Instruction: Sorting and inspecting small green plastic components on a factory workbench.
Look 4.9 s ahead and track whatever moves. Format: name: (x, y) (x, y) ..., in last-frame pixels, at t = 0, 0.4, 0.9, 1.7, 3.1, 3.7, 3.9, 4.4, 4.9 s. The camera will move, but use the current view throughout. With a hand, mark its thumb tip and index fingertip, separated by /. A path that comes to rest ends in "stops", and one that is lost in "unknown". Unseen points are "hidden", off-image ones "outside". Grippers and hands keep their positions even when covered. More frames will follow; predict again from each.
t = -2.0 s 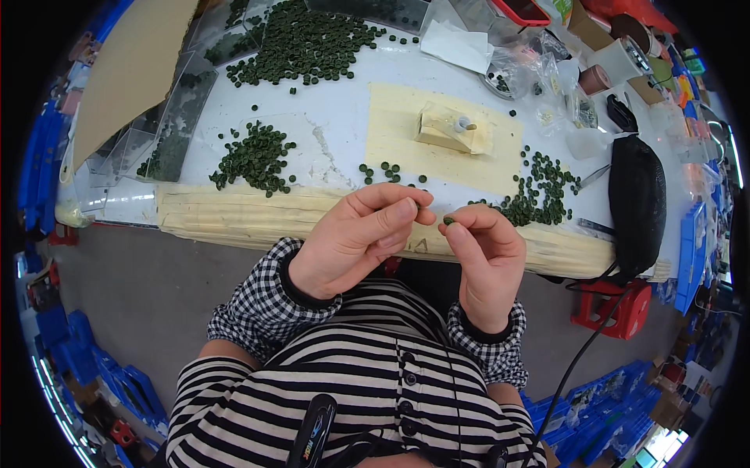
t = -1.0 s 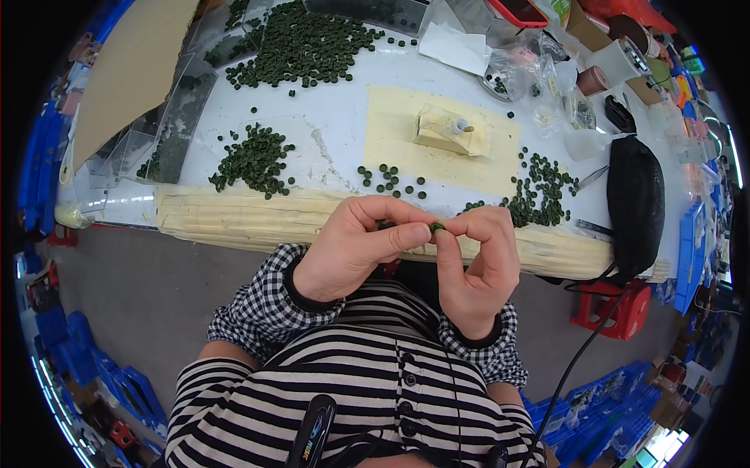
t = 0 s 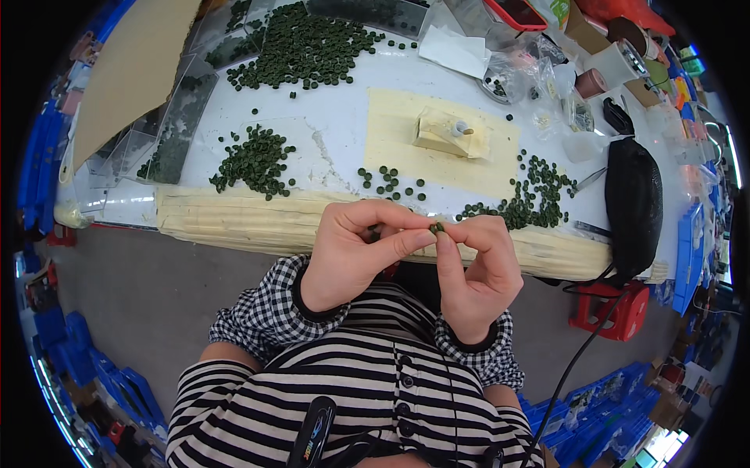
small green plastic disc: (436, 228) (434, 223) (436, 227) (431, 229) (429, 232) (435, 239) (434, 239) (368, 198) (350, 174)
left hand: (416, 239)/(422, 226) (422, 227)/(428, 218) (423, 231)/(428, 224) (413, 240)/(425, 226) (413, 235)/(425, 225) (419, 245)/(429, 229) (418, 245)/(426, 231) (361, 203)/(362, 189) (345, 175)/(350, 159)
right hand: (437, 236)/(446, 227) (434, 238)/(444, 226) (433, 250)/(441, 228) (428, 251)/(434, 231) (427, 250)/(432, 233) (432, 254)/(440, 239) (435, 253)/(443, 238) (465, 242)/(471, 226) (476, 235)/(480, 219)

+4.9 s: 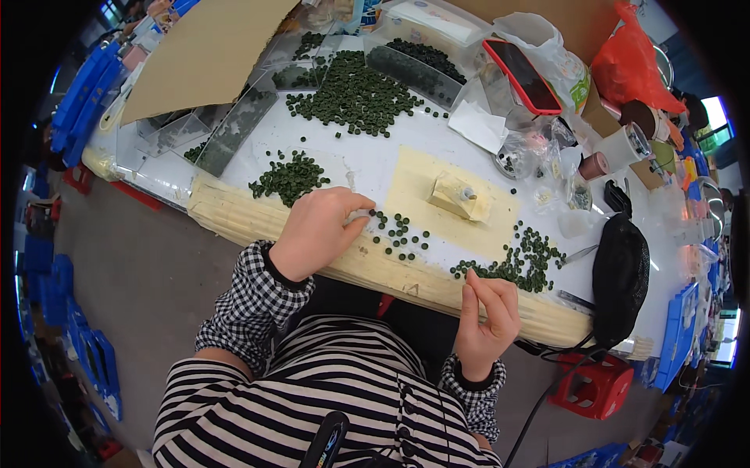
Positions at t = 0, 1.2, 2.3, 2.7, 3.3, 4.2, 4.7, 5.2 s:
left hand: (367, 213)/(373, 201) (350, 202)/(378, 200) (403, 218)/(420, 209) (420, 226)/(441, 227) (442, 232)/(458, 238) (447, 271)/(463, 265) (450, 284)/(461, 273) (451, 283)/(458, 274)
right hand: (466, 286)/(471, 272) (464, 285)/(467, 279) (453, 273)/(457, 262) (457, 272)/(463, 261) (465, 270)/(469, 260) (471, 283)/(481, 277) (465, 285)/(475, 276) (465, 284)/(476, 278)

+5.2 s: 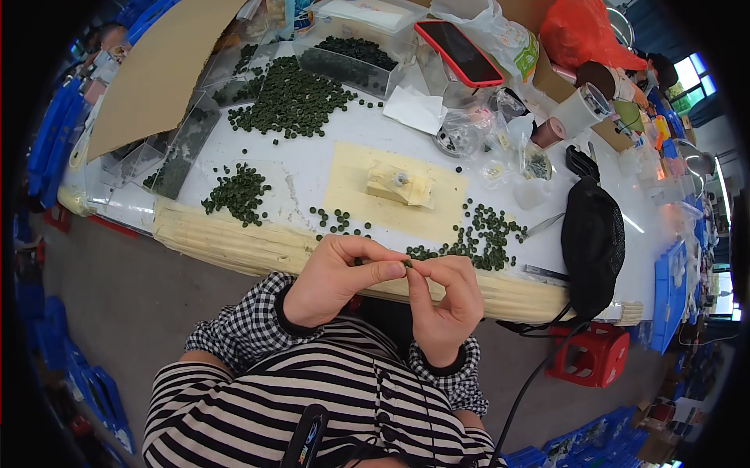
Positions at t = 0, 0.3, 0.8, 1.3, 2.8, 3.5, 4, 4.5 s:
small green plastic disc: (408, 264) (404, 259) (407, 260) (406, 263) (403, 269) (403, 271) (401, 260) (379, 242)
left hand: (393, 271)/(402, 261) (394, 263)/(401, 258) (393, 270)/(404, 251) (393, 273)/(406, 253) (389, 274)/(401, 262) (389, 278)/(400, 264) (385, 265)/(394, 252) (371, 247)/(375, 238)
right hand: (409, 271)/(417, 263) (404, 271)/(412, 260) (405, 275)/(412, 260) (403, 281)/(409, 264) (400, 289)/(406, 268) (399, 290)/(405, 269) (407, 280)/(409, 260) (428, 272)/(432, 258)

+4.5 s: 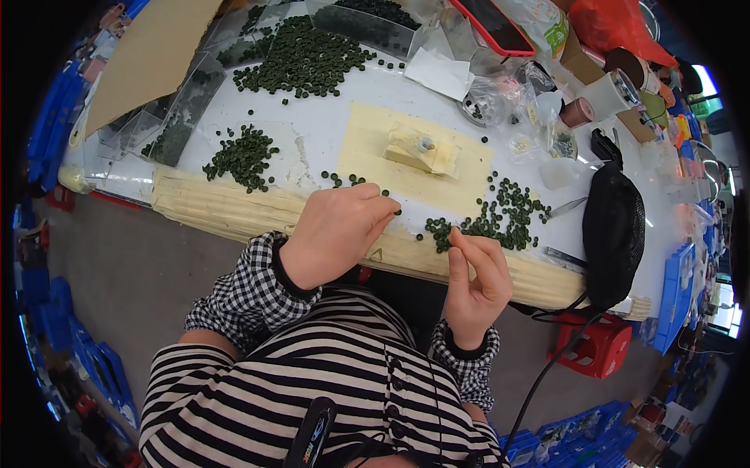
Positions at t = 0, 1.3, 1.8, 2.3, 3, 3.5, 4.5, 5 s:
small green plastic disc: hidden (447, 233) (441, 240) (435, 242) (423, 238) (422, 231) (425, 243) (425, 241)
left hand: (388, 217)/(393, 207) (383, 205)/(407, 202) (399, 219)/(424, 210) (400, 229)/(420, 224) (408, 235)/(422, 234) (407, 240)/(417, 226) (409, 251)/(425, 231) (409, 248)/(423, 231)
right hand: (449, 248)/(454, 233) (442, 243)/(447, 220) (440, 250)/(445, 236) (429, 251)/(440, 242) (423, 249)/(432, 234) (418, 255)/(425, 232) (418, 265)/(427, 243) (420, 263)/(428, 241)

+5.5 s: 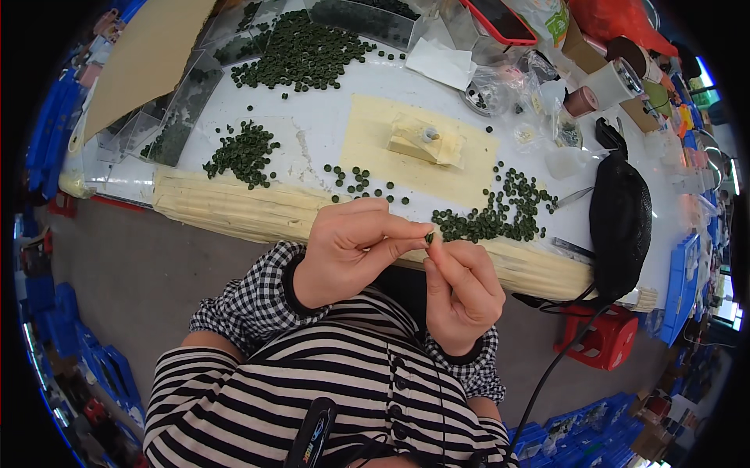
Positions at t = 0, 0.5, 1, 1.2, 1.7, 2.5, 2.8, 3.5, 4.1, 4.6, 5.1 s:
small green plastic disc: (429, 238) (431, 237) (429, 236) (429, 237) (424, 230) (398, 214) (398, 214) (398, 214) hidden hidden hidden
small green plastic disc: hidden hidden hidden hidden hidden hidden hidden hidden (453, 209) (439, 233) (433, 227)
left hand: (412, 244)/(429, 227) (414, 244)/(431, 222) (413, 243)/(427, 227) (412, 243)/(430, 223) (406, 237)/(420, 218) (379, 196)/(386, 185) (349, 171)/(369, 153) (365, 175)/(398, 172) (384, 205)/(406, 198) (390, 223)/(411, 214) (403, 233)/(416, 222)
right hand: (425, 256)/(434, 236) (426, 259)/(432, 236) (425, 259)/(433, 236) (424, 260)/(430, 237) (430, 256)/(435, 233) outside/(443, 467) outside/(440, 460) (439, 229)/(445, 224) (458, 214)/(462, 206) (436, 239)/(441, 220) (434, 238)/(433, 222)

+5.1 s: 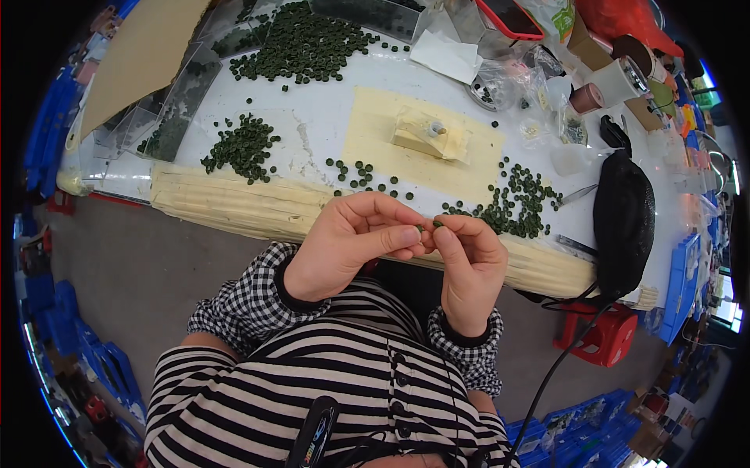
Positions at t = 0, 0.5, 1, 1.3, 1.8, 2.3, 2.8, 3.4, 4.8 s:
small green plastic disc: (438, 223) (429, 226) (424, 222) (432, 224) (430, 233) stops
right hand: (439, 235)/(438, 218) (428, 237)/(435, 224) (419, 243)/(426, 226) (425, 246)/(432, 224) (421, 258)/(428, 237) (427, 255)/(431, 235) (429, 253)/(433, 233) (426, 254)/(428, 233) (420, 254)/(427, 233)

